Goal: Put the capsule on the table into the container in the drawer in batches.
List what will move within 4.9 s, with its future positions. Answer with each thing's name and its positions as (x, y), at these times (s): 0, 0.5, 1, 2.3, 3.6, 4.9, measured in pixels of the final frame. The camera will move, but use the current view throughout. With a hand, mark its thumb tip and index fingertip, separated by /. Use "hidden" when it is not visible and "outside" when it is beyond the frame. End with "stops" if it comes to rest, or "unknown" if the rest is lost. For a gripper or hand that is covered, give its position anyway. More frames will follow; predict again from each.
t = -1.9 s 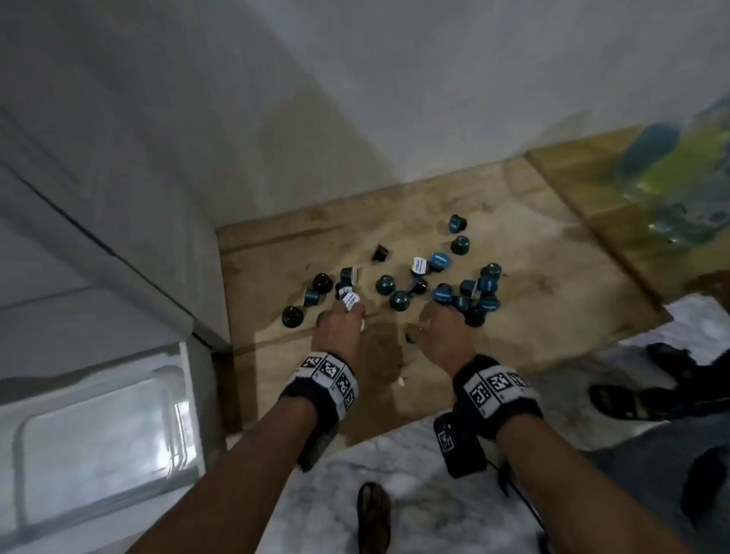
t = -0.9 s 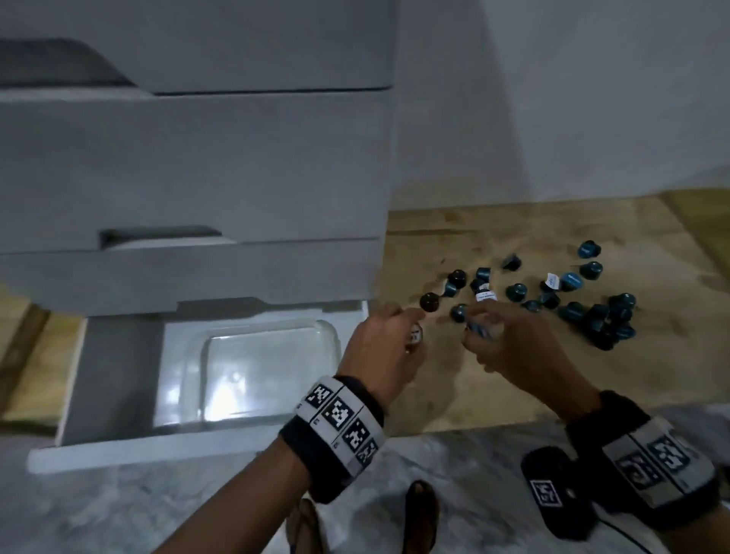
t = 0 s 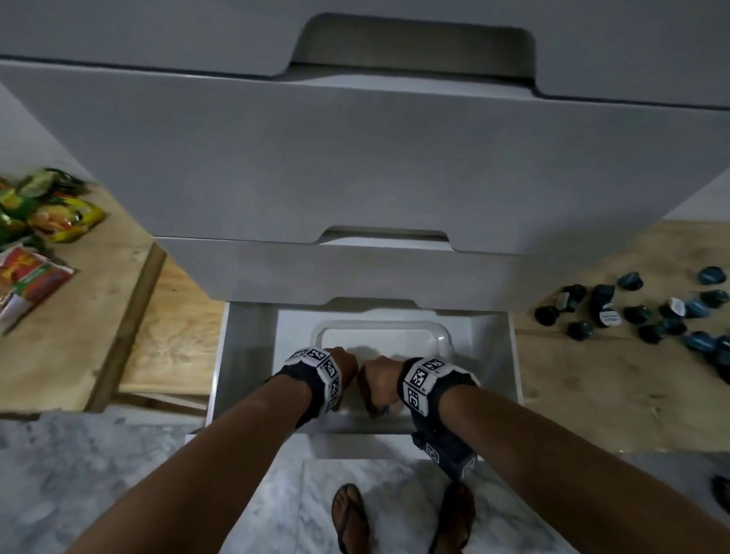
white-lidded coffee capsule: (405, 396) (327, 408) (321, 416) hidden hidden hidden
blue coffee capsule: (381, 388) (368, 410) (346, 412) hidden hidden (346, 412)
dark teal coffee capsule: (546, 315) (546, 315) (546, 315) (546, 315) (497, 364) (366, 406)
teal coffee capsule: (579, 330) (579, 330) (579, 330) (579, 330) (561, 363) (397, 406)
left hand: (332, 414)/(338, 387) (324, 409)/(331, 385) (313, 411)/(318, 397) (551, 383)/(541, 380) (504, 384)/(515, 368) (367, 411)/(362, 392)
right hand: (373, 412)/(376, 406) (377, 410)/(378, 401) (363, 410)/(360, 405) (575, 354)/(558, 355) (555, 382)/(544, 363) (407, 398)/(408, 395)

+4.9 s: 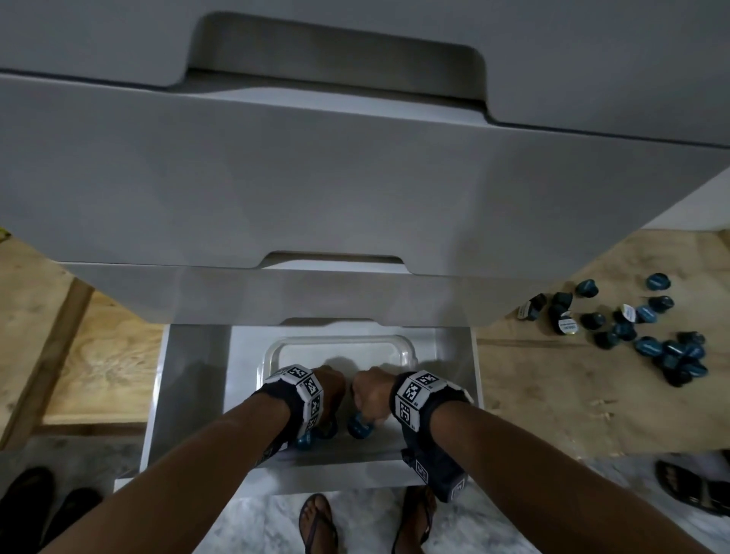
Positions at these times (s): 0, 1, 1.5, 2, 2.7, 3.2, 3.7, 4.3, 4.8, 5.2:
white-lidded dark capsule: (527, 311) (527, 311) (527, 311) (530, 308) (552, 378) (366, 384) (377, 413) (375, 431) (382, 432) (382, 432)
white-lidded dark capsule: (567, 326) (567, 326) (567, 326) (565, 318) (590, 371) (408, 388) (403, 405) (399, 424) (405, 427) (405, 427)
left hand: (327, 433)/(322, 413) (309, 428)/(315, 416) (493, 418)/(487, 415) (546, 312)/(534, 292) (586, 404)/(585, 386) (373, 401)/(381, 386) (384, 428)/(386, 408) (376, 420)/(373, 408) (400, 406)/(397, 405) (586, 330)/(584, 327)
right hand: (369, 417)/(371, 413) (364, 421)/(361, 413) (530, 396)/(513, 389) (569, 322)/(583, 308) (583, 386)/(587, 373) (413, 394)/(406, 384) (402, 400)/(395, 379) (415, 409)/(411, 403) (447, 391)/(431, 382) (576, 325)/(568, 302)

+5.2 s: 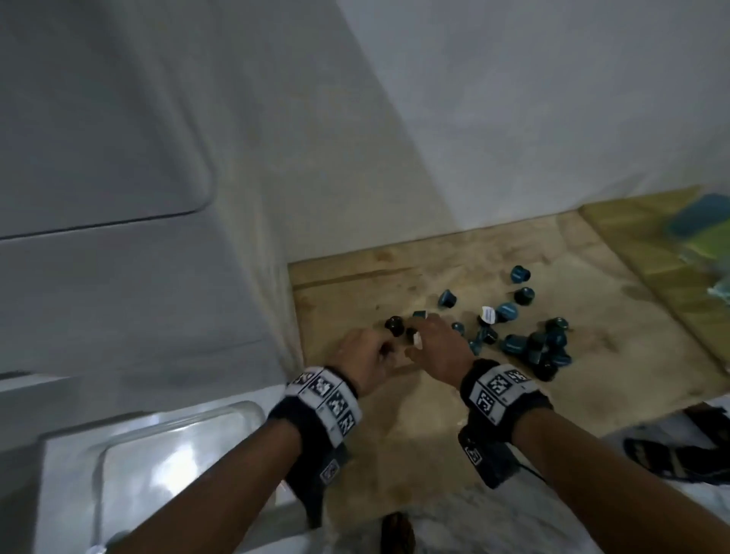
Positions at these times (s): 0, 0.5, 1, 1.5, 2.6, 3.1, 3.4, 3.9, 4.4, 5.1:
dark coffee capsule: (395, 326) (399, 327) (335, 424) (81, 501) (90, 536) (87, 539) (86, 542) (86, 542) (86, 542) hidden
white-lidded dark capsule: (414, 337) (421, 339) (388, 415) (154, 495) (119, 525) (120, 529) (121, 533) (121, 533) (121, 533) hidden
white-lidded teal capsule: (420, 315) (420, 315) (420, 315) (420, 315) (420, 315) (420, 315) (420, 315) (428, 325) (318, 445) (156, 491)
white-lidded teal capsule: (474, 346) (474, 346) (474, 346) (474, 346) (474, 346) (474, 346) (471, 348) (464, 351) (376, 407) (200, 473)
left hand: (394, 359)/(398, 354) (395, 332)/(396, 325) (342, 433)/(364, 411) (93, 514)/(102, 484) (100, 506)/(113, 499) (158, 531)/(168, 511) (379, 405)/(380, 403) (422, 332)/(426, 322) (315, 446)/(332, 444) (162, 495)/(165, 472)
right hand: (409, 349)/(404, 325) (424, 339)/(420, 325) (386, 422)/(390, 407) (154, 499)/(159, 483) (136, 520)/(139, 505) (190, 493)/(191, 478) (419, 372)/(423, 363) (471, 351)/(464, 333) (368, 432)/(353, 411) (188, 476)/(201, 458)

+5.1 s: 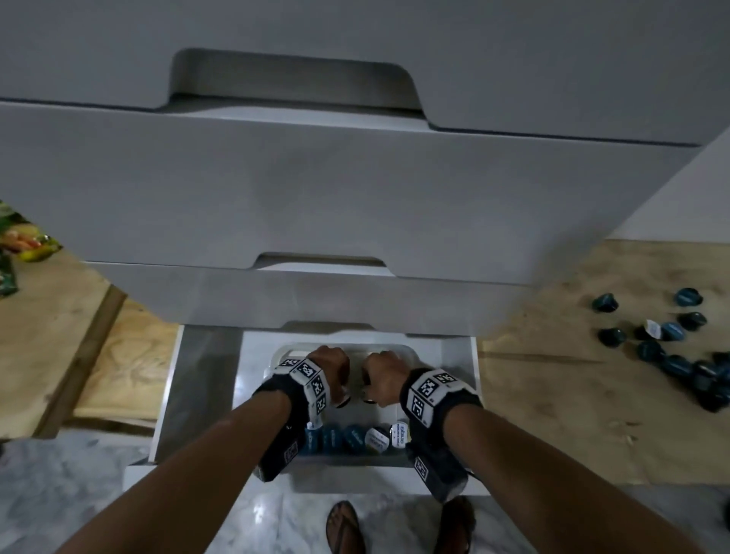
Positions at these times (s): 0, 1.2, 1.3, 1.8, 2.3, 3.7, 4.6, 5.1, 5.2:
white-lidded teal capsule: (341, 397) (331, 413) stops
white-lidded teal capsule: (368, 394) (354, 414) stops
teal coffee capsule: (611, 337) (611, 337) (611, 337) (611, 337) (616, 340) (376, 394) (380, 414) hidden hidden
teal coffee capsule: (650, 351) (650, 351) (650, 351) (650, 351) (643, 350) (398, 391) (400, 414) hidden hidden
left hand: (345, 402)/(341, 385) (356, 408)/(354, 393) (393, 420)/(392, 414) (641, 357)/(630, 341) (612, 339)/(609, 335) (380, 401)/(373, 382) (379, 412)/(391, 407) (506, 413)/(507, 419) (580, 396)/(578, 398)
right hand: (366, 393)/(370, 382) (383, 405)/(383, 400) (421, 412)/(414, 401) (669, 356)/(680, 362) (657, 348)/(650, 342) (409, 384)/(403, 377) (411, 394)/(401, 386) (540, 380)/(525, 370) (602, 366)/(587, 360)

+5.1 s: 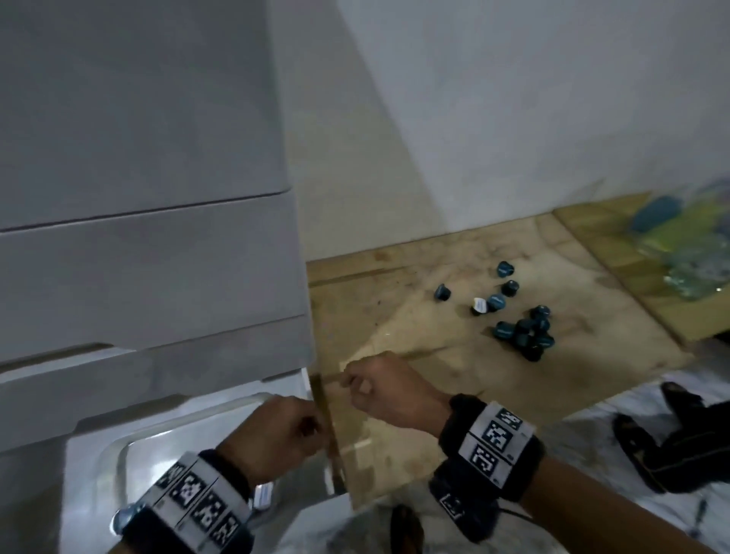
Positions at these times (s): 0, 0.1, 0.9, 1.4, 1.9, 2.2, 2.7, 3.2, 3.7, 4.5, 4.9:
dark teal coffee capsule: (443, 292) (443, 292) (448, 298) (351, 405) (119, 473) (129, 481) (129, 492) hidden hidden hidden (129, 490)
white-lidded dark capsule: (479, 306) (479, 306) (475, 306) (398, 380) (176, 450) (166, 468) (157, 477) hidden hidden hidden (158, 478)
blue coffee capsule: (503, 330) (503, 330) (503, 330) (503, 330) (503, 330) (503, 330) (503, 330) (503, 330) (503, 330) (495, 337) (363, 431)
teal coffee capsule: hidden hidden hidden hidden hidden hidden hidden hidden hidden (517, 338) (405, 395)
left hand: (323, 439)/(326, 444) (386, 398)/(390, 399) (444, 302)/(448, 288) (371, 423)/(364, 404) (123, 474)/(130, 452) (131, 479)/(137, 462) (124, 478)/(139, 465) (172, 472)/(184, 451) (463, 376)/(461, 373) (495, 340)/(493, 329) (367, 438)/(373, 418)
right hand: (353, 394)/(344, 388) (410, 360)/(403, 358) (480, 305)/(471, 299) (389, 404)/(385, 391) (176, 458)/(173, 445) (165, 466)/(176, 442) (164, 465)/(172, 449) (201, 454)/(195, 453) (508, 358)/(508, 354) (516, 345)/(519, 333) (396, 410)/(381, 394)

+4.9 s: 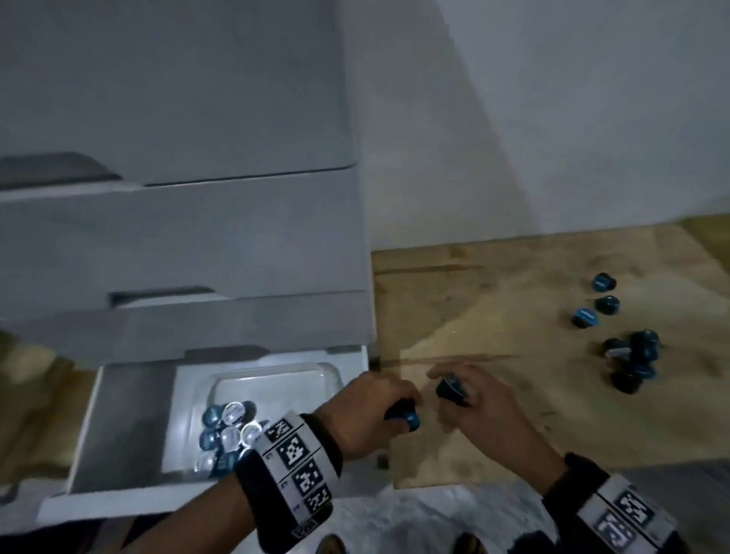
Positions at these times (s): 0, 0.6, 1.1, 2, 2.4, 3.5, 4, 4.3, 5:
blue coffee capsule: (404, 414) (243, 401) (250, 412) hidden hidden (242, 411) (242, 411) hidden hidden
teal coffee capsule: (452, 390) (263, 397) (272, 406) hidden hidden hidden hidden hidden hidden
dark coffee capsule: (626, 380) (626, 380) (626, 380) (626, 380) (626, 380) (316, 407) (276, 383) (285, 393) (291, 405)
blue coffee capsule: (643, 370) (643, 370) (643, 370) (643, 370) (643, 370) (366, 413) (299, 391) (306, 393) (306, 401)
left hand: (407, 421)/(416, 405) (246, 406)/(249, 389) (253, 410)/(259, 393) (396, 404)/(400, 404) (629, 386)/(615, 359) (327, 432)/(327, 402) (281, 400)/(281, 381) (287, 402)/(292, 388) (289, 402)/(299, 389)
right hand: (441, 402)/(427, 383) (259, 403)/(267, 399) (273, 396)/(281, 390) (433, 378)/(427, 378) (660, 373)/(637, 355) (365, 420)/(347, 406) (302, 389)/(299, 374) (310, 385)/(303, 372) (306, 384)/(306, 387)

